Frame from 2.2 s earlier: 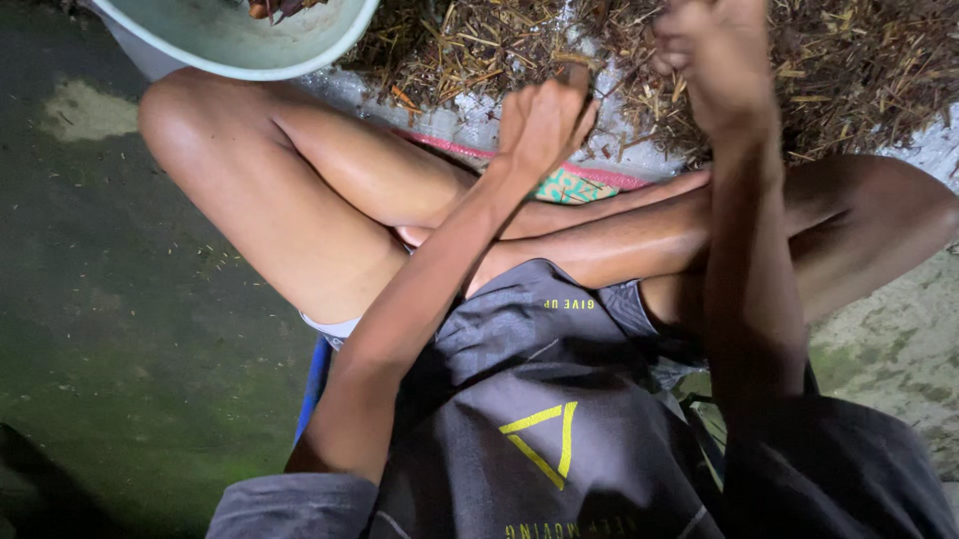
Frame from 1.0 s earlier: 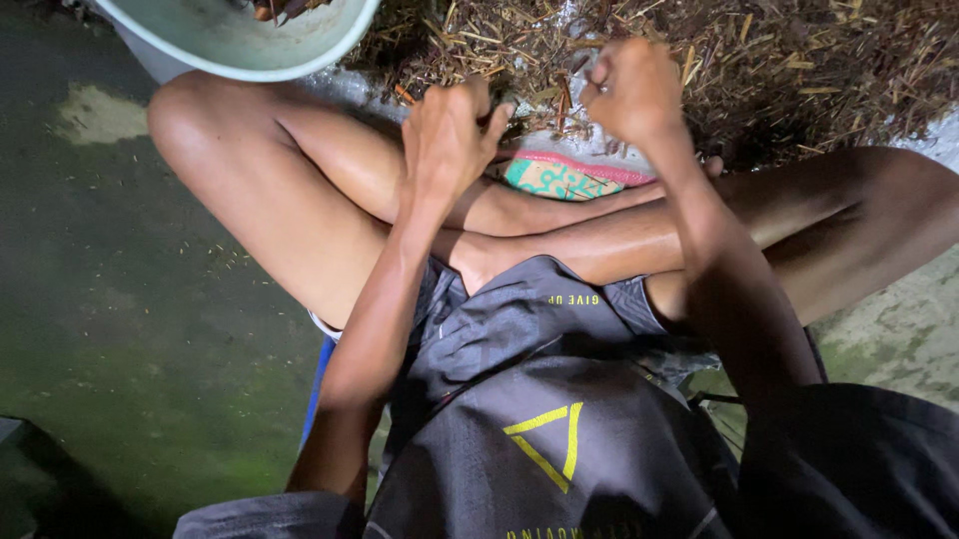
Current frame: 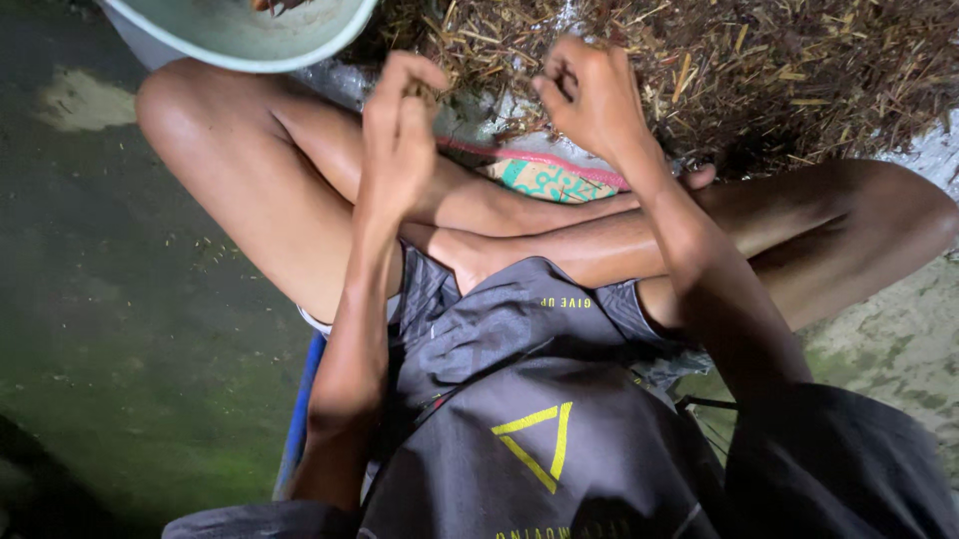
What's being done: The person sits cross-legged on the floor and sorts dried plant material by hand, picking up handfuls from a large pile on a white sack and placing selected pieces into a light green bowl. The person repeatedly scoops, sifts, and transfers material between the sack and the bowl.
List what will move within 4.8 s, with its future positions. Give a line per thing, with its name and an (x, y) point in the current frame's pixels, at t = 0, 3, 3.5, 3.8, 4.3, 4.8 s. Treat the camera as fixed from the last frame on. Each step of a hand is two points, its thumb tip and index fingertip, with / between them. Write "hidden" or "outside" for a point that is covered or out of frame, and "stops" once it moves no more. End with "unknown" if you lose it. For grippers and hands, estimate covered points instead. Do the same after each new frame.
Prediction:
left hand: (419, 98)/(436, 82) outside outside outside outside outside

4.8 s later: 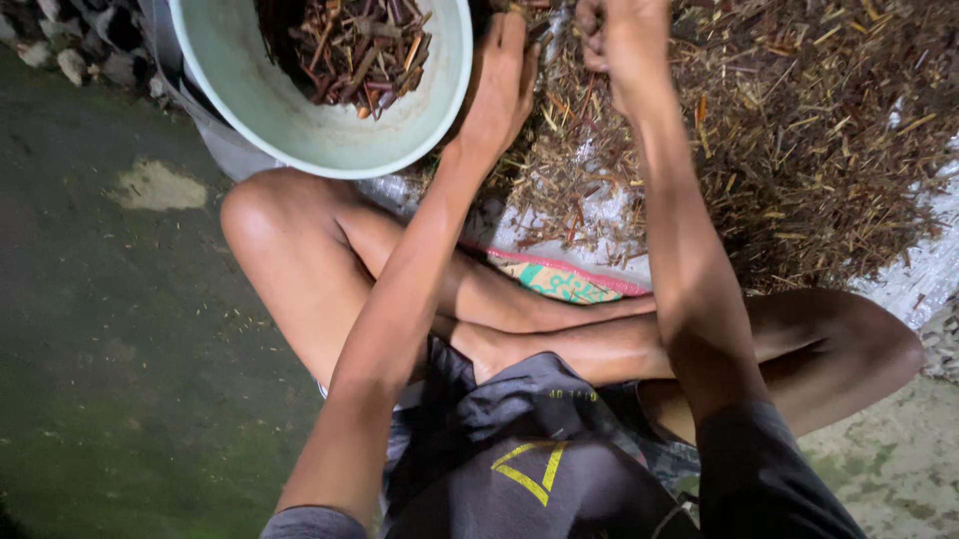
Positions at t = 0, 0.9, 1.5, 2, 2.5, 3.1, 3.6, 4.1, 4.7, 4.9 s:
handful of dark bark sticks: (596, 27) (626, 72) (556, 134) hidden hidden hidden hidden hidden hidden hidden
left hand: (530, 45)/(517, 22) (544, 73)/(536, 78) (483, 128)/(481, 126) (295, 77)/(231, 8) outside outside outside outside outside outside
right hand: outside (628, 35)/(621, 44) (621, 76)/(557, 83) outside outside outside unknown

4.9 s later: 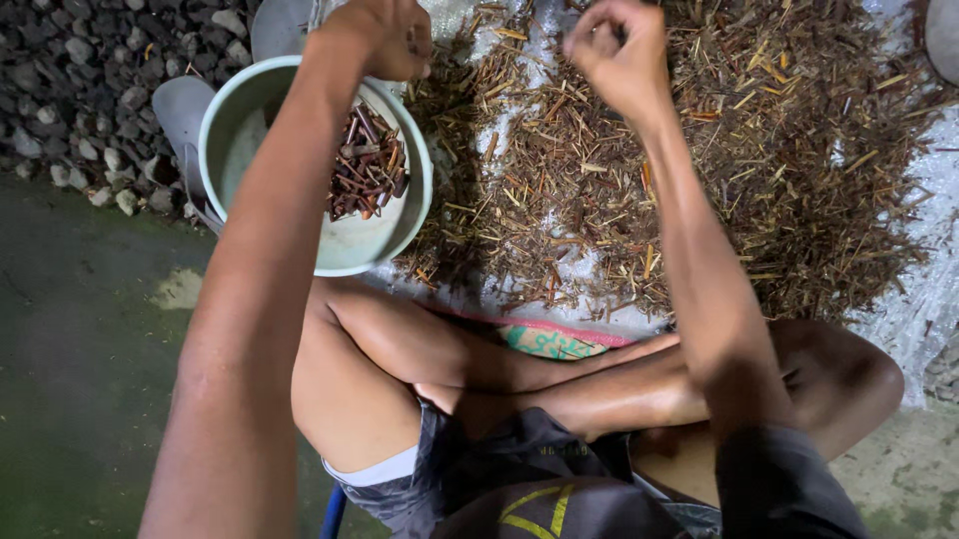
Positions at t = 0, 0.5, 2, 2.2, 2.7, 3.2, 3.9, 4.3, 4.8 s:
handful of dark bark sticks: (611, 33) (644, 81) (652, 99) (648, 105) (708, 117) (672, 106) (798, 181) (778, 186) (704, 184)
left hand: (426, 73)/(428, 48) (404, 47)/(401, 25) (576, 112)/(605, 91) (571, 93)/(587, 79) (632, 39)/outside (589, 54)/(595, 45) (599, 175)/(604, 162) (585, 181)/(593, 167) (627, 185)/(658, 152)
right hand: (582, 45)/(572, 39) (607, 87)/(609, 89) (647, 107)/(636, 86) (644, 113)/(637, 103) (695, 92)/(694, 82) (666, 110)/(656, 101) (825, 146)/(820, 146) (783, 147)/(792, 159) (707, 198)/(697, 177)

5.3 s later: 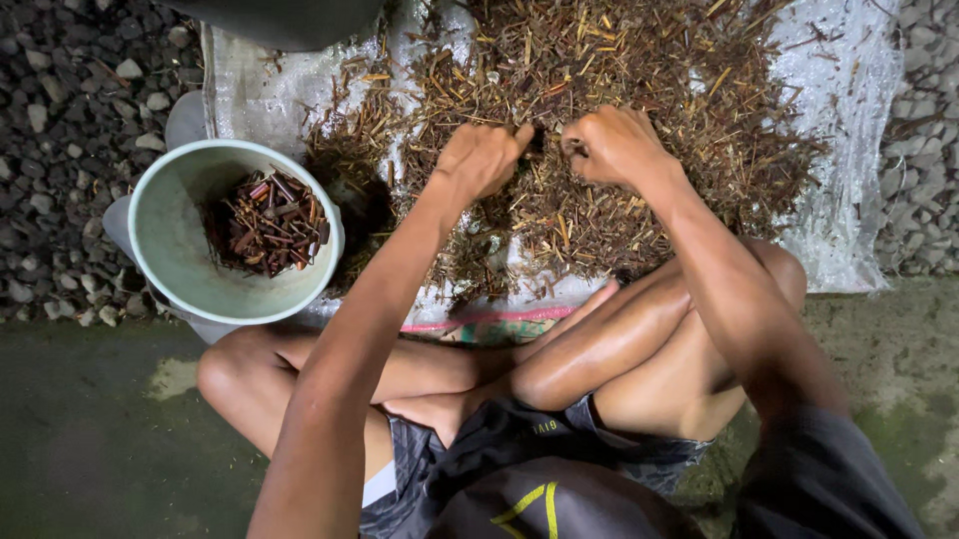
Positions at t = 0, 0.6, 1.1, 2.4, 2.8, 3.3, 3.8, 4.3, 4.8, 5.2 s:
handful of dark bark sticks: (577, 147) (643, 119) hidden (676, 46) (674, 39) (575, 2) outside outside outside outside
left hand: (510, 144)/(525, 120) (501, 152)/(502, 143) (513, 183)/(510, 170) outside outside (439, 38)/(441, 24) (405, 85)/(411, 86) (417, 10)/(439, 45) outside outside
right hand: (585, 157)/(572, 152) (624, 96)/(619, 98) (600, 174)/(576, 163) outside/(664, 20) outside/(664, 10) outside (476, 25)/(473, 9) outside outside outside

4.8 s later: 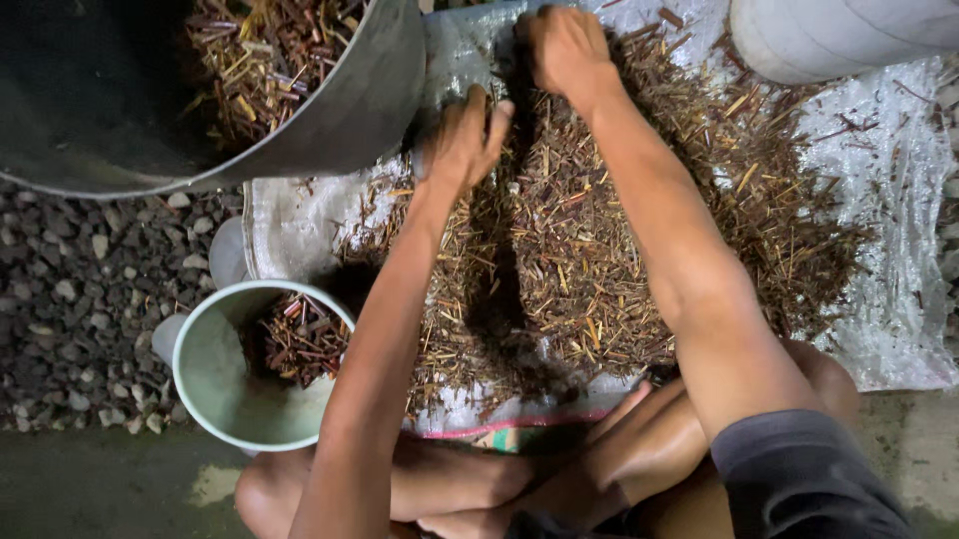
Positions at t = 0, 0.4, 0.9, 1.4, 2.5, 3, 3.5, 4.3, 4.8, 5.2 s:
light green bowl: (264, 365) (264, 365) (264, 365) (264, 365) (272, 373) (8, 324) (86, 407) (148, 473) outside outside
handful of dark bark sticks: (599, 61) (600, 27) (560, 59) hidden hidden hidden hidden hidden hidden hidden
left hand: (515, 106)/(485, 90) (519, 102)/(517, 40) (482, 90)/(485, 89) (481, 169)/(471, 171) (188, 470)/(185, 450) (187, 513)/(185, 497) (157, 523)/(168, 490) (186, 465)/(112, 482) (172, 505)/(113, 531) (334, 417)/(291, 391)
right hand: (554, 56)/(546, 35) outside/(583, 12) (554, 63)/(547, 75) (531, 83)/(541, 82) (356, 416)/(336, 420) outside/(28, 272) unknown

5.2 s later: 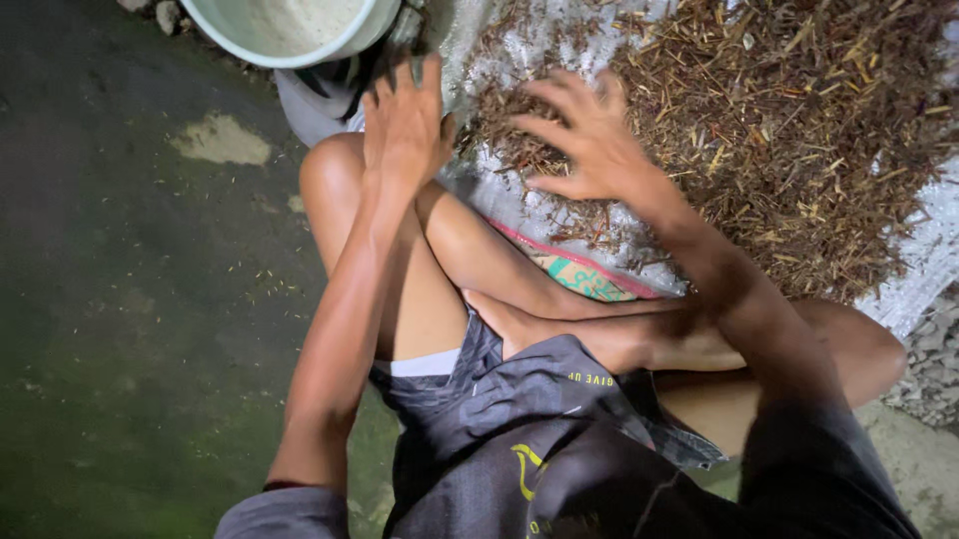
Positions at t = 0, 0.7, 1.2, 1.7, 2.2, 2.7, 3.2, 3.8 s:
left hand: (444, 124)/(427, 62) (517, 161)/(537, 149) (495, 124)/(501, 116) (519, 105)/(519, 94) (507, 121)/(526, 100) (528, 132)/(526, 119) (522, 94)/(527, 79) (509, 61)/(517, 82)
right hand: (531, 184)/(524, 112) (571, 182)/(576, 168) (606, 182)/(604, 170) (611, 158)/(604, 147) (597, 149)/(601, 146) (646, 135)/(632, 117) (619, 138)/(628, 109) (554, 164)/(577, 116)

